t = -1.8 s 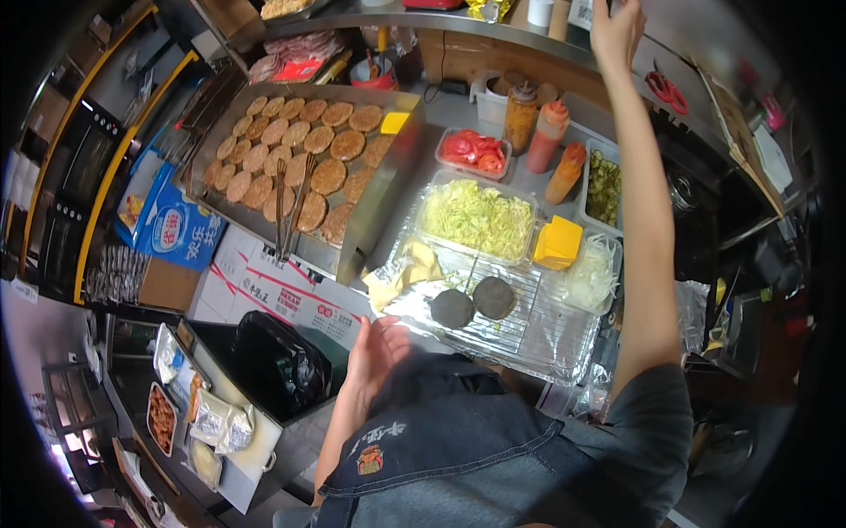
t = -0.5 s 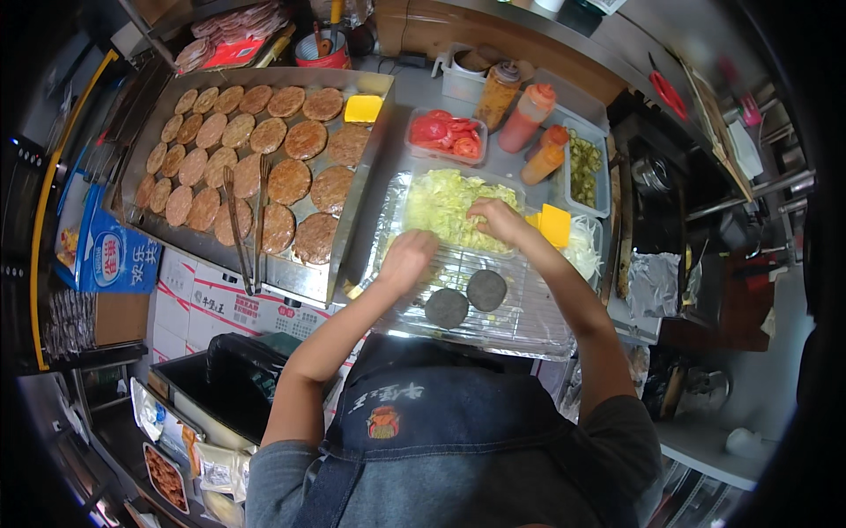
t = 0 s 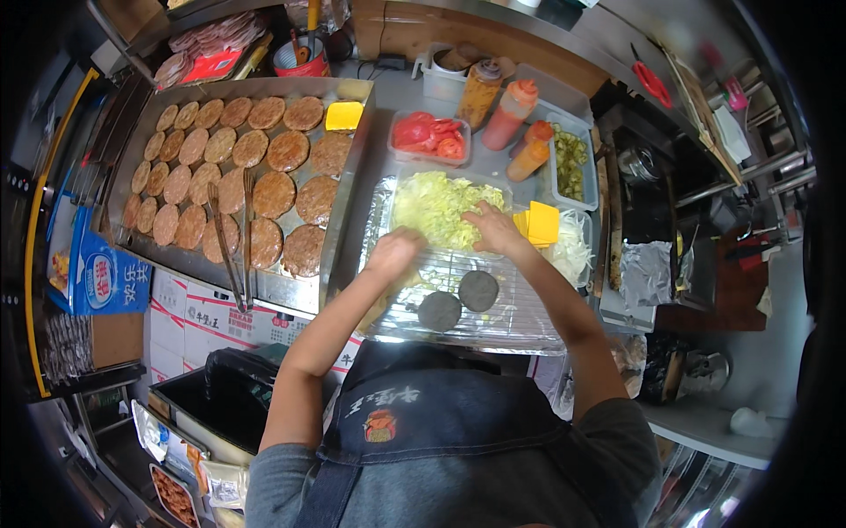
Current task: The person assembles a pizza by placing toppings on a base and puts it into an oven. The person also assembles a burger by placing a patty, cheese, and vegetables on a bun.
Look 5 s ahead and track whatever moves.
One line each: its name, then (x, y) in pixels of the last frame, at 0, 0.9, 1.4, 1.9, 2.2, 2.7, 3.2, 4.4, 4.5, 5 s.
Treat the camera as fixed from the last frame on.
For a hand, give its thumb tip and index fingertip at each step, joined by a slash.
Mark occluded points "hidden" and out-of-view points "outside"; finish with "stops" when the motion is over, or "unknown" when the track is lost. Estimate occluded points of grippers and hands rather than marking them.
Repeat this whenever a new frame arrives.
left hand: (411, 250)/(422, 242) (436, 175)/(458, 186) (440, 187)/(458, 189) unknown
right hand: (480, 240)/(467, 215) (448, 217)/(443, 188) (444, 211)/(452, 193) (449, 234)/(459, 214) (438, 281)/(441, 267) (433, 288)/(438, 268) (439, 283)/(443, 259) (496, 315)/(502, 291) (496, 316)/(501, 293) (487, 298)/(490, 276)

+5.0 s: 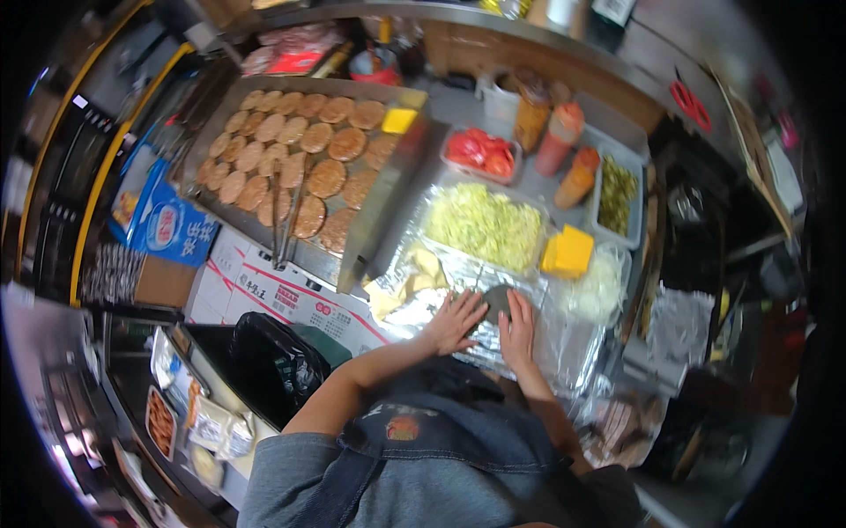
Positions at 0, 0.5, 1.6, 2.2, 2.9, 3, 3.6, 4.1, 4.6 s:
left hand: (477, 343)/(485, 305) (434, 330)/(444, 300) (213, 246)/(214, 240) (226, 242)/(228, 233) (229, 241)/(232, 238) (229, 240)/(233, 237) (219, 244)/(222, 240) (219, 242)/(221, 239) (215, 222)/(219, 215)
right hand: (503, 315)/(511, 294) (473, 274)/(480, 248) outside outside outside outside outside outside outside

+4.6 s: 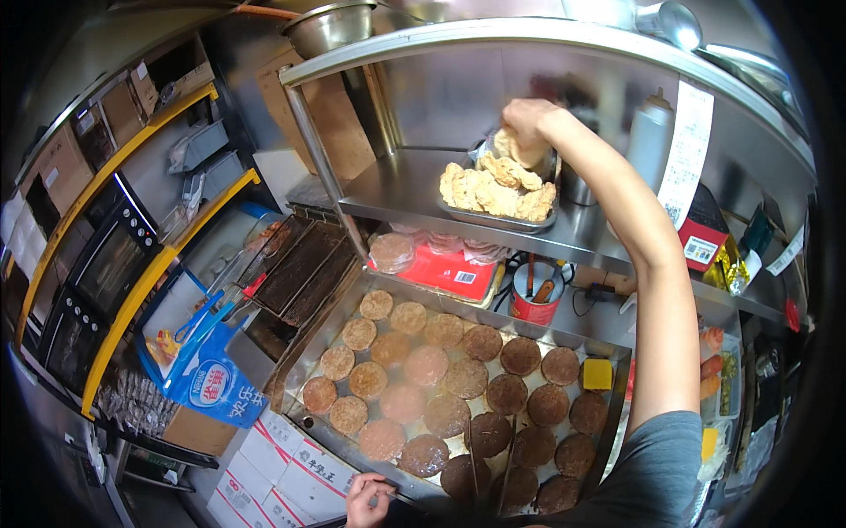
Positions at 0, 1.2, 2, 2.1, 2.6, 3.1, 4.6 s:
breaded chicken piece: (521, 147) (274, 340) hidden hidden hidden hidden hidden
left hand: (383, 493)/(389, 487) (278, 348)/(275, 336) (241, 391)/(239, 386) (241, 402)/(243, 399) (277, 418)/(276, 412) (376, 471)/(382, 469) outside
right hand: (523, 140)/(520, 135) (276, 447)/(277, 430) (284, 447)/(288, 444) (281, 441)/(287, 444) (299, 446)/(302, 441) (398, 509)/(401, 502) (649, 374)/(650, 376)

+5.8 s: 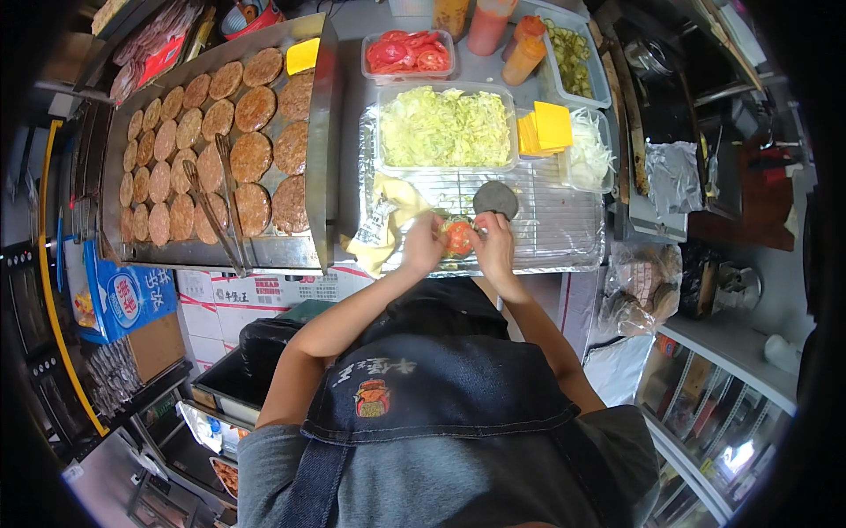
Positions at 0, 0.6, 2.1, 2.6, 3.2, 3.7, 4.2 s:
patty topped with cheese slice: (303, 55) (303, 55) (427, 134) (456, 238) (469, 240) stops
left hand: (445, 234)/(440, 225) (388, 189)/(387, 177) (387, 132)/(386, 135) (437, 235)/(438, 237) (432, 245)/(426, 231) (455, 266)/(481, 225) (457, 263)/(478, 219)
right hand: (472, 231)/(477, 226) (497, 186)/(497, 179) (491, 154)/(474, 145) (484, 239)/(481, 235) (582, 180)/(582, 164) (591, 172)/(592, 165) (589, 174)/(590, 170)

